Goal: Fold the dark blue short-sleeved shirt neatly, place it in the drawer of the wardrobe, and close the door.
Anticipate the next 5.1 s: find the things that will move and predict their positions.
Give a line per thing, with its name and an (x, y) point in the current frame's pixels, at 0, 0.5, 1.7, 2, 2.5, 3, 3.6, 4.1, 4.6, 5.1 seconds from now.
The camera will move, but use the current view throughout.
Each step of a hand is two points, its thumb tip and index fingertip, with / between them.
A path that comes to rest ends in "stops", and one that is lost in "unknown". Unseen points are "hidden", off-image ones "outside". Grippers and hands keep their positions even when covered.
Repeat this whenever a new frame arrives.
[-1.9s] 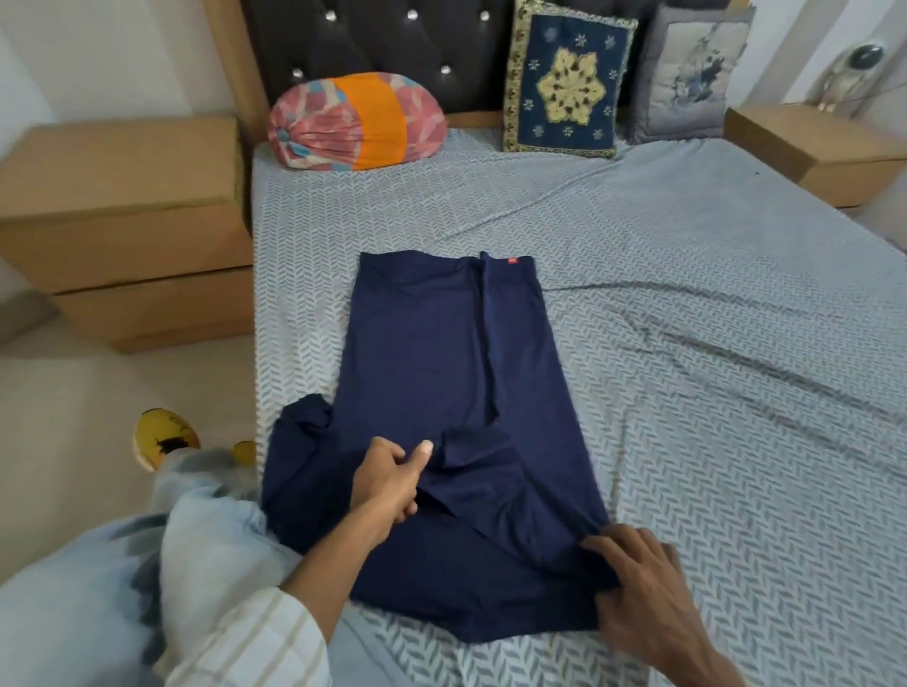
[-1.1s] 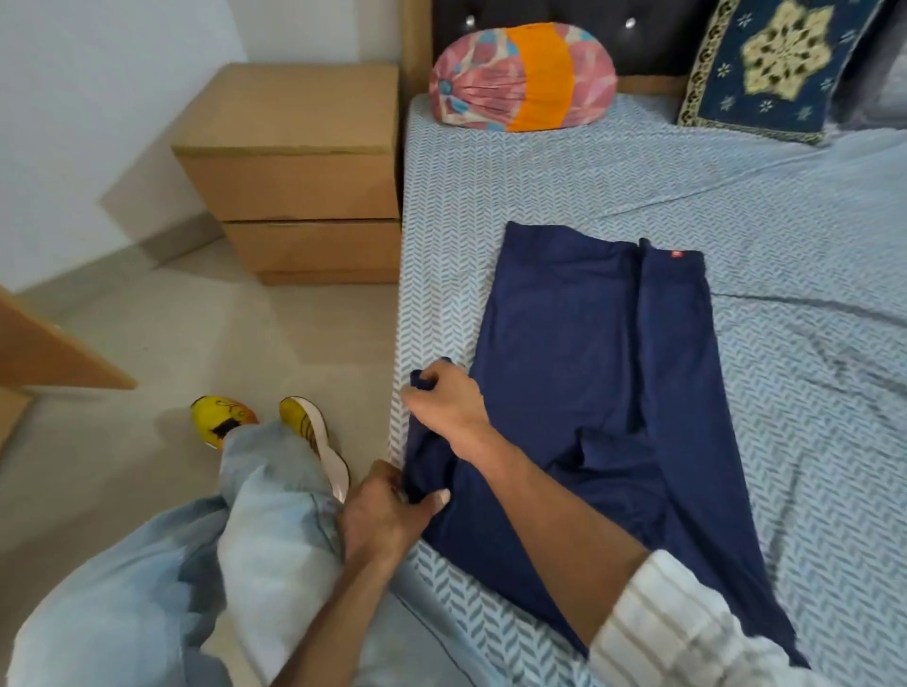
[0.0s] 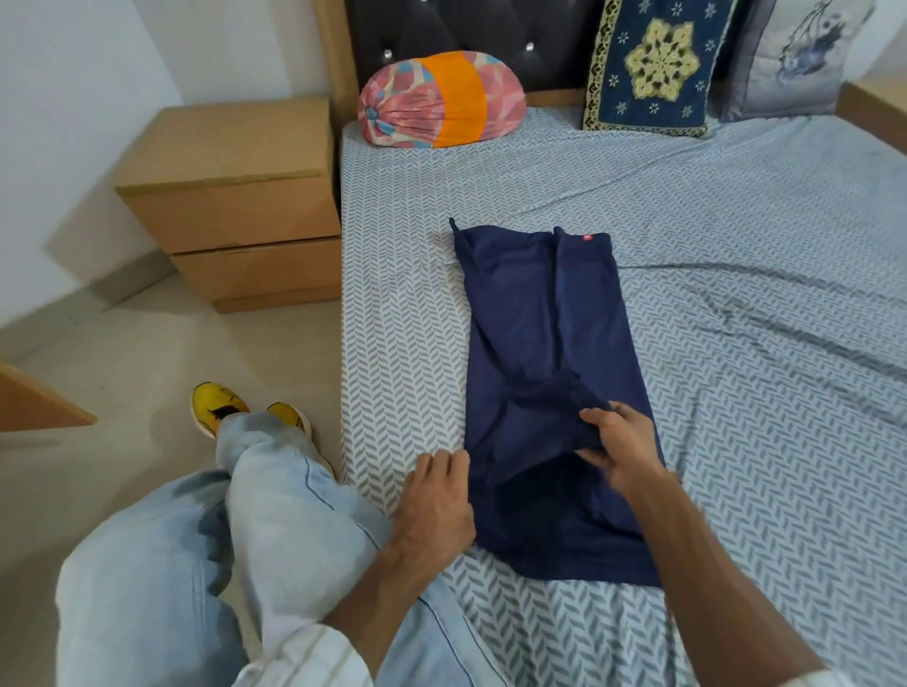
dark blue short-sleeved shirt: (556, 404) (559, 399) (559, 380) (555, 363) (557, 356) (556, 362) (559, 360) (556, 395) (567, 402) (571, 412)
left hand: (451, 520)/(464, 482) (453, 515)/(471, 472) (492, 261)/(473, 269) (469, 222)/(451, 220) (526, 208)/(514, 207) (497, 235)/(482, 233) (484, 247)/(473, 232) (483, 461)/(451, 470) (467, 516)/(457, 507) (466, 549)/(464, 533)
right hand: (579, 414)/(586, 409) (594, 415)/(627, 413) (521, 374)/(531, 378) (522, 375)/(530, 380) (532, 371)/(537, 381) (529, 374)/(537, 383) (531, 380)/(538, 389) (576, 406)/(607, 386) (670, 535)/(686, 533) (670, 571)/(687, 549)

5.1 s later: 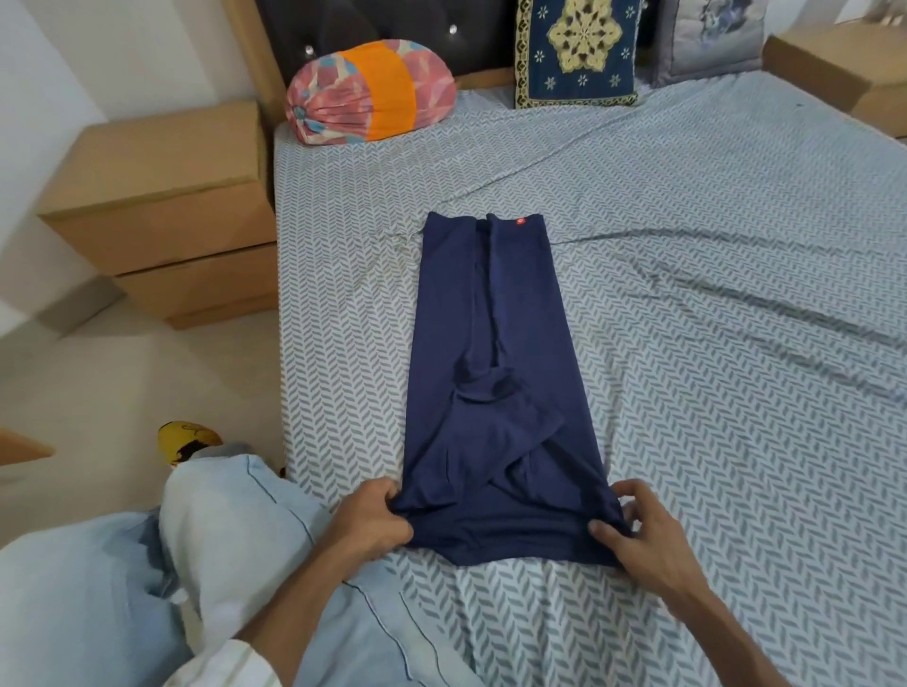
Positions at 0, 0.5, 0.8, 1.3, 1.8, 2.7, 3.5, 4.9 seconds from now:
dark blue short-sleeved shirt: (496, 390) (495, 379) (490, 349) (491, 325) (483, 289) (494, 347) (498, 392) (500, 471)
left hand: (401, 530)/(398, 516) (428, 339)/(416, 355) (445, 255)/(430, 276) (439, 221)/(436, 221) (432, 216)/(428, 213) (436, 272)/(420, 280) (426, 284)/(418, 280) (475, 462)/(476, 418)
right hand: (593, 527)/(607, 505) (554, 311)/(563, 311) (532, 251)/(537, 254) (531, 215)/(526, 217) (524, 218)/(523, 216) (544, 275)/(559, 272) (563, 282)/(568, 268) (504, 451)/(506, 402)

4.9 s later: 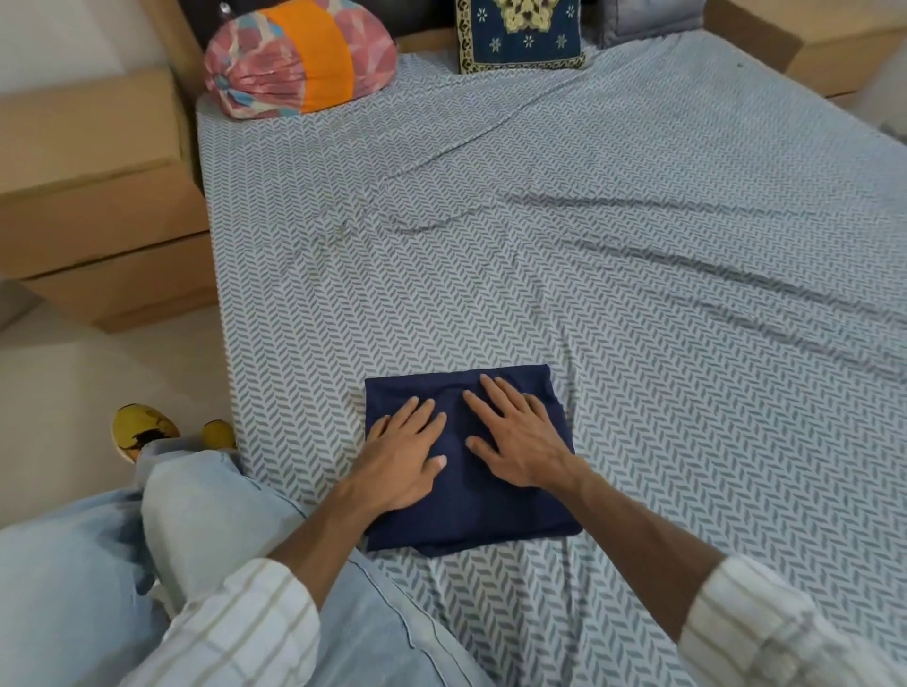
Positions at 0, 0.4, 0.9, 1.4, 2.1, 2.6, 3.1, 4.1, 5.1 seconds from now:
dark blue short-sleeved shirt: (468, 460) (471, 458) (468, 451) (430, 341) (424, 384) (428, 414) (428, 420) (421, 423) (432, 415)
left hand: (442, 453)/(440, 408) (400, 417)/(364, 418) (410, 427)/(402, 406) (356, 345)/(356, 322) (364, 435)/(363, 413) (348, 452)/(350, 434) (345, 396)/(326, 387) (353, 429)/(333, 445) (378, 345)/(379, 344)
right hand: (470, 439)/(470, 389) (528, 399)/(575, 390) (510, 412)/(512, 391) (502, 330)/(489, 309) (489, 414)/(481, 392) (504, 433)/(496, 427) (358, 353)/(314, 359) (327, 365)/(336, 365) (512, 366)/(520, 367)

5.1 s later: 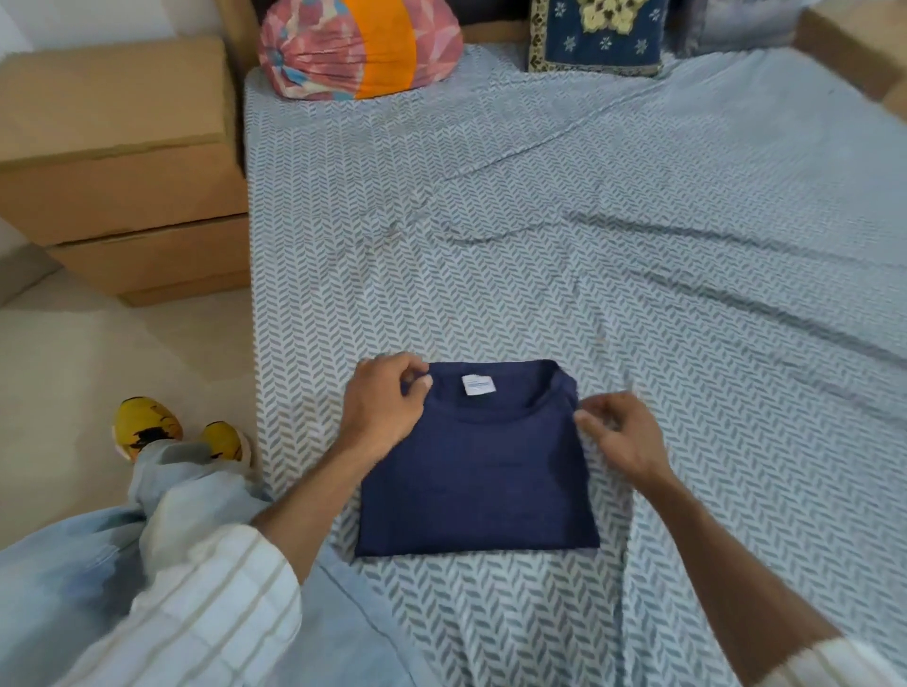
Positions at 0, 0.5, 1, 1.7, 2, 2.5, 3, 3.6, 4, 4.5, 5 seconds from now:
dark blue short-sleeved shirt: (478, 460) (568, 415) (592, 395) (519, 441) (483, 458) (470, 461) (313, 600) outside outside hidden hidden
left hand: (427, 377)/(428, 375) (547, 374)/(570, 383) (559, 368)/(553, 362) (406, 354)/(379, 348) (396, 399)/(372, 411) (412, 424)/(417, 417) (250, 475)/(270, 407) outside outside unknown
right hand: (572, 414)/(578, 414) (578, 409)/(572, 420) (557, 424)/(577, 426) (560, 432)/(578, 417) (557, 417)/(583, 424) (539, 420)/(532, 408) (464, 379)/(446, 355) (168, 331)/(143, 300) (74, 283)/(64, 265) outside unknown

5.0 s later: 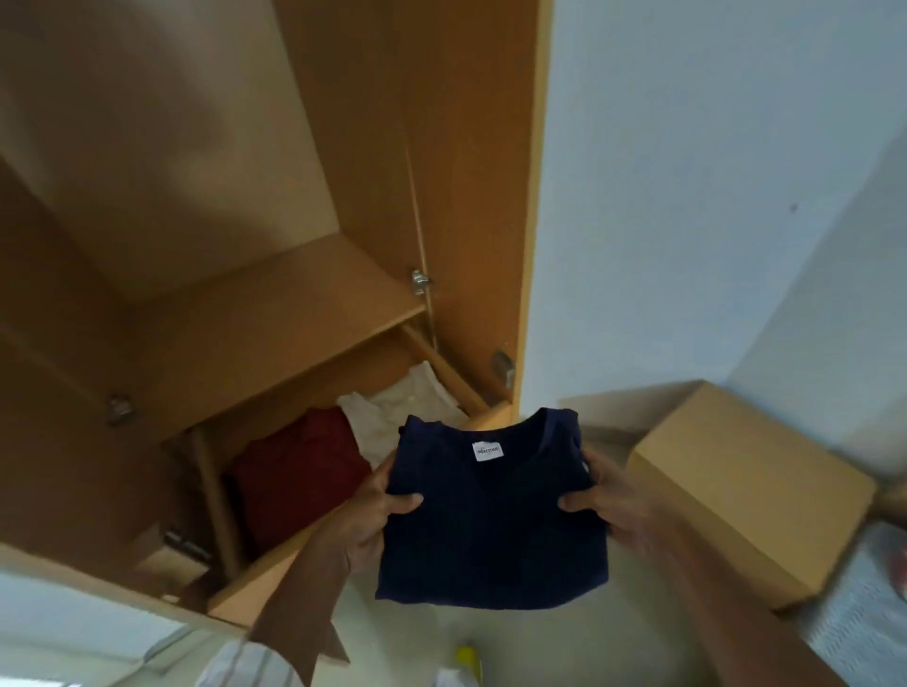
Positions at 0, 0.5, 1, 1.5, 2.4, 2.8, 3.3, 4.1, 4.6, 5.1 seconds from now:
dark blue short-sleeved shirt: (492, 513) (375, 354) (357, 349) (351, 352) (317, 337) (317, 337) (339, 350) (357, 361) stops
folded red shirt: (295, 475) (295, 475) (295, 475) (295, 475) (279, 451) (267, 432) (268, 407) stops
folded cream garment: (397, 407) (397, 407) (397, 407) (397, 407) (397, 407) (397, 407) (397, 407) (390, 355) (376, 327) (304, 269)
wooden wardrobe drawer: (340, 475) (340, 475) (340, 475) (340, 475) (340, 475) (340, 475) (340, 475) (340, 475) (340, 475) (358, 461)
left hand: (434, 505)/(430, 452) (348, 400)/(344, 371) (363, 440)/(339, 421) (357, 461)/(341, 433) (317, 491)/(307, 438) (302, 458)/(292, 412) (379, 448)/(387, 400) (392, 401)/(399, 368) (389, 415)/(390, 379) (369, 498)/(368, 486)
right hand: (561, 516)/(544, 452) (434, 369)/(419, 335) (430, 394)/(418, 356) (430, 394)/(435, 385) (374, 497)/(375, 488) (372, 495)/(373, 486) (393, 477)/(405, 470) (403, 469)/(416, 465) (403, 468)/(415, 461) (372, 384)/(368, 375)

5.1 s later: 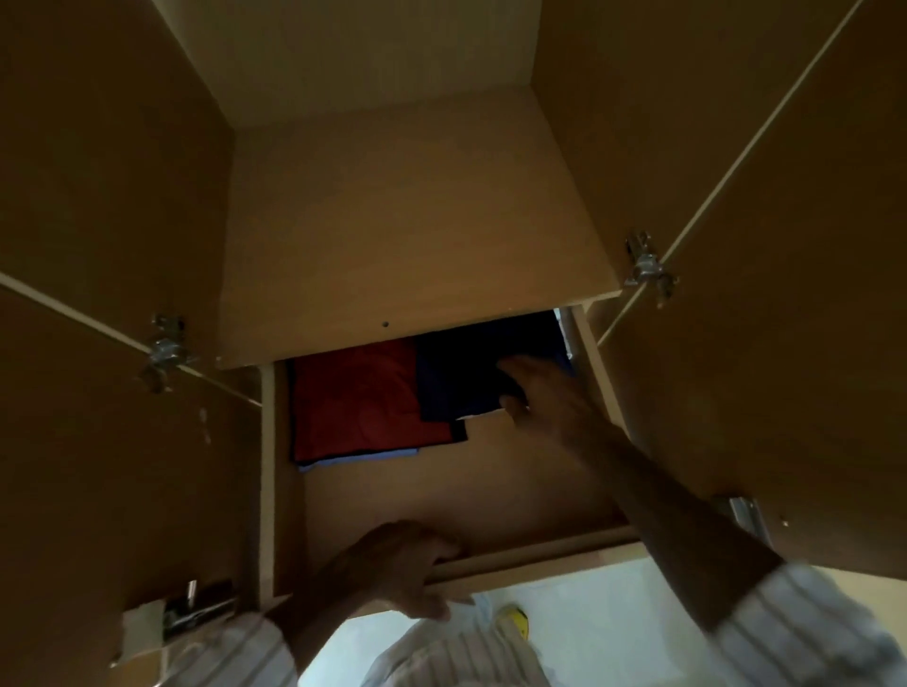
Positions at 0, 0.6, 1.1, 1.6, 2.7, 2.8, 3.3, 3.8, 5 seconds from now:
dark blue short-sleeved shirt: (489, 365) (472, 358) hidden hidden hidden hidden hidden hidden hidden
wooden wardrobe drawer: (446, 467) (446, 450) (425, 403) (432, 369) (434, 337) (435, 338) (407, 358) stops
wooden wardrobe door with metal handle: (794, 333) (794, 333) (794, 333) (794, 333) (794, 333) (794, 333) (794, 333) outside (611, 1)
left hand: (449, 614)/(451, 568) (435, 544)/(447, 512) (424, 460)/(433, 429) (409, 394)/(403, 324) (389, 341)/(392, 292) (394, 344)/(393, 291) (542, 383)/(529, 346) outside (432, 260)/(440, 260)
right hand: (503, 409)/(500, 380) (508, 326)/(498, 291) (508, 323)/(498, 289) (506, 325)/(495, 289) (518, 339)/(497, 285) (521, 342)/(498, 285) (555, 450)/(568, 382) (854, 606)/(864, 611) (445, 310)/(460, 324)

